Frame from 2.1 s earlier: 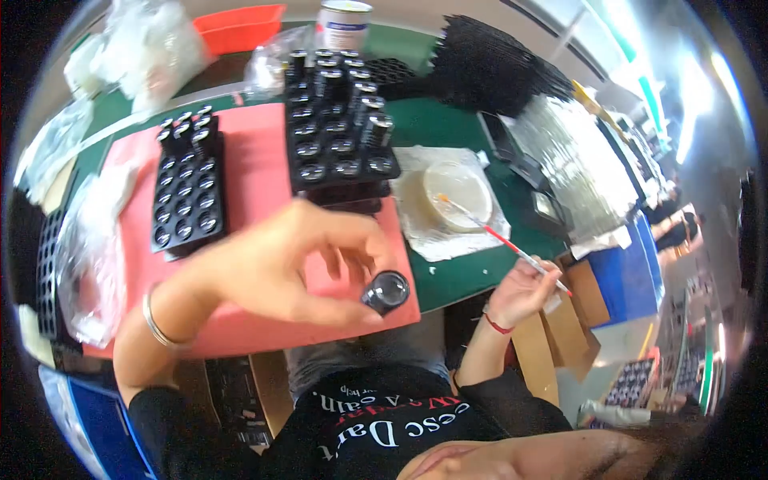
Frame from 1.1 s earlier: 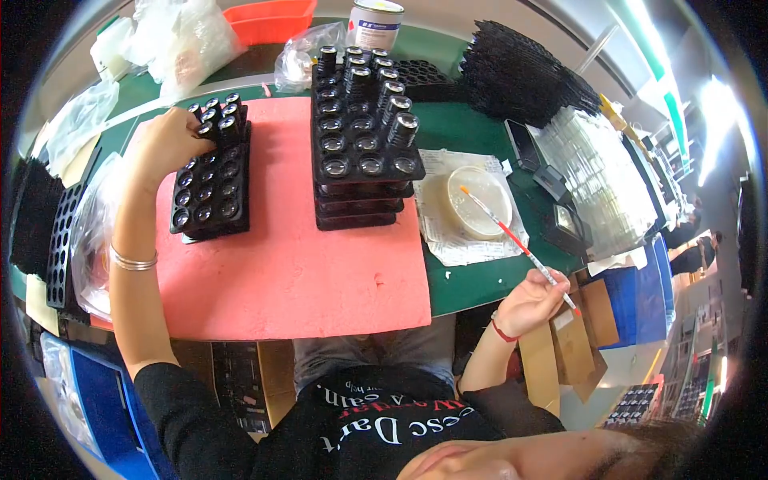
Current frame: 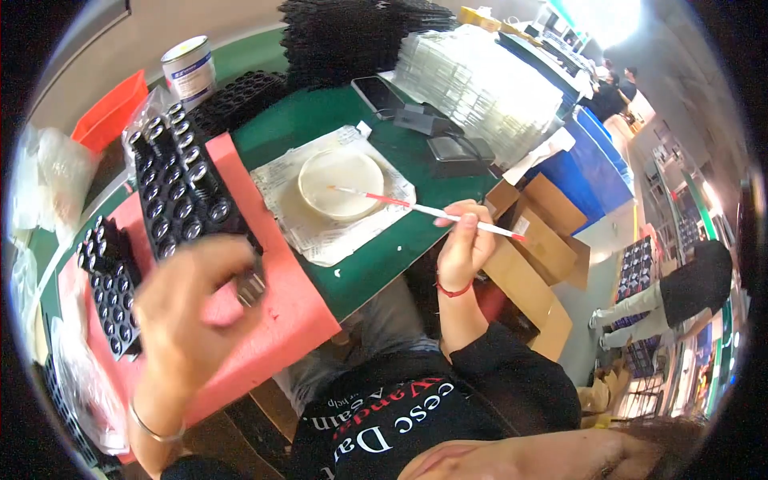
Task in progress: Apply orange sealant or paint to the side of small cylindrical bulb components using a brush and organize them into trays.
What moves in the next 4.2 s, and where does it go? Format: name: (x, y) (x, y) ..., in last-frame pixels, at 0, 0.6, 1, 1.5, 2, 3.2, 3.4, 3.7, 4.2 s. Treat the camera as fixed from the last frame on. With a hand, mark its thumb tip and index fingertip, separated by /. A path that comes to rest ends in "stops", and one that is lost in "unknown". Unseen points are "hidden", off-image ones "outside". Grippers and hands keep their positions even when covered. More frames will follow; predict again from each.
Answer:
red and white paintbrush: (426, 210) (424, 211) (374, 234) (370, 244) (370, 243) (388, 231) (398, 224) (389, 219) (392, 219)
small black cylindrical bulb component: (250, 288) (256, 286) (245, 283) (266, 269) (266, 270) (287, 307) (258, 371) (65, 286) (83, 284)
left hand: (240, 292)/(231, 255) (257, 299)/(256, 286) (249, 295)/(242, 281) (267, 286)/(261, 274) (264, 286)/(263, 268) (277, 333)/(278, 304) (225, 388)/(226, 351) (74, 293)/(65, 283) (91, 295)/(81, 292)
right hand: (472, 216)/(452, 214) (475, 212)/(453, 212) (453, 219)/(428, 222) (454, 222)/(430, 227) (453, 227)/(430, 231) (469, 221)/(446, 228) (472, 224)/(452, 224) (469, 222)/(445, 221) (468, 224)/(442, 223)

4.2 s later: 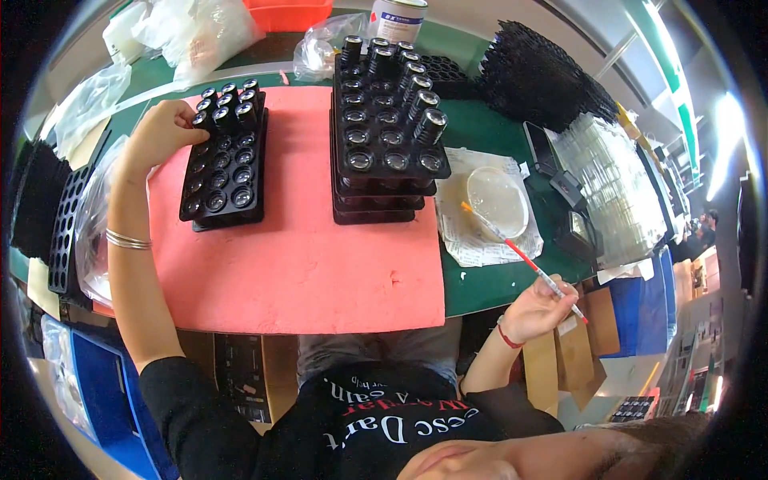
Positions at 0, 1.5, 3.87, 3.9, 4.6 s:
red and white paintbrush: (527, 260) (547, 265) (512, 268) stops
small black cylindrical bulb component: (202, 121) (218, 118) stops
small black cylindrical bulb component: (430, 126) (400, 266) (233, 121) (233, 123) hidden
left hand: (199, 136)/(190, 126) (400, 282)/(407, 257) (231, 131)/(220, 114) (233, 133)/(221, 117) (292, 108)/(265, 99)

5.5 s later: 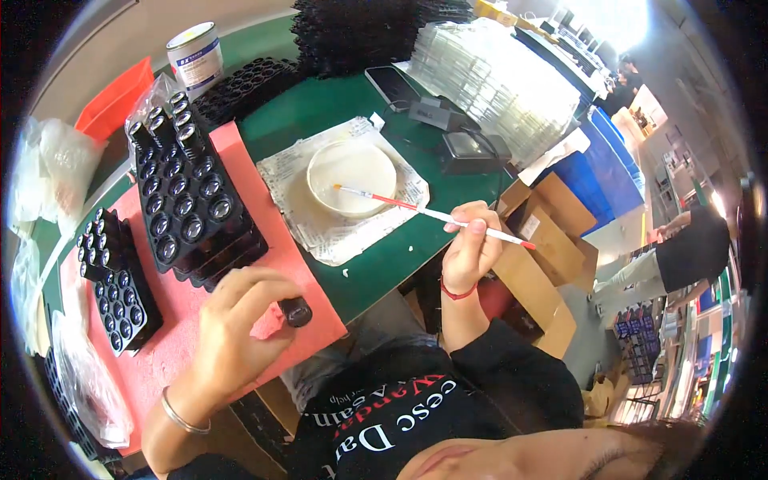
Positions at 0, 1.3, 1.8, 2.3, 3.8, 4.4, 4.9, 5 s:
red and white paintbrush: (434, 215) (393, 248) (405, 227) (401, 228) (428, 214) (400, 249) stops
small black cylindrical bulb component: (295, 312) (274, 268) (121, 276) (101, 269) (100, 275) stops
small black cylindrical bulb component: (140, 137) (140, 137) (140, 137) (140, 137) (279, 287) (270, 269) stops
left hand: (281, 321)/(289, 291) (271, 283)/(272, 268) (128, 306)/(114, 281) (106, 280)/(94, 285) (285, 307)/(275, 285) (277, 285)/(271, 276) (280, 290)/(277, 275) (280, 290)/(278, 271)
right hand: (478, 219)/(460, 217) (478, 247)/(455, 248) (491, 234)/(465, 236) (485, 236)/(462, 235) (488, 225)/(462, 222) (493, 234)/(466, 238) (479, 237)/(454, 243) (479, 237)/(454, 242)

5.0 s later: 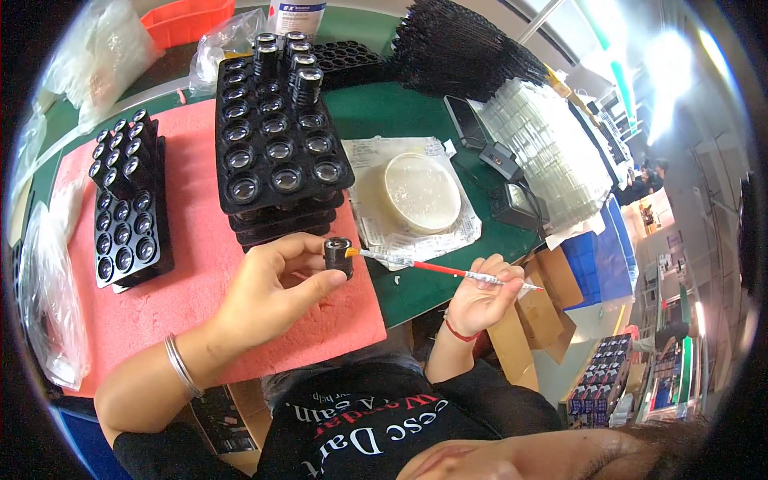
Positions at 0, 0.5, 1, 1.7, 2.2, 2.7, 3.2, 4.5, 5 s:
red and white paintbrush: (445, 270) (450, 262) (461, 254) (458, 255) (462, 246) (470, 238) (490, 258) (439, 277) (432, 281)
small black cylindrical bulb component: (338, 257) (341, 266) (106, 202) (96, 189) (97, 191) stops
small black cylindrical bulb component: (307, 88) (307, 88) (307, 88) (307, 88) (307, 88) (301, 80) (335, 306) (329, 265) (325, 265)
left hand: (339, 277)/(337, 256) (339, 290)/(341, 260) (110, 234)/(100, 200) (101, 204)/(86, 194) (147, 126)/(129, 115) (311, 91)/(284, 65) (321, 314)/(343, 292) (335, 285)/(314, 274) (326, 281)/(325, 256)
right hand: (524, 281)/(501, 280) (529, 281)/(508, 277) (528, 279)/(512, 274) (528, 280)/(508, 276) (527, 285)/(507, 269) (519, 279)/(505, 266) (522, 281)/(505, 272) (518, 291)/(498, 290) (514, 298)/(493, 295)

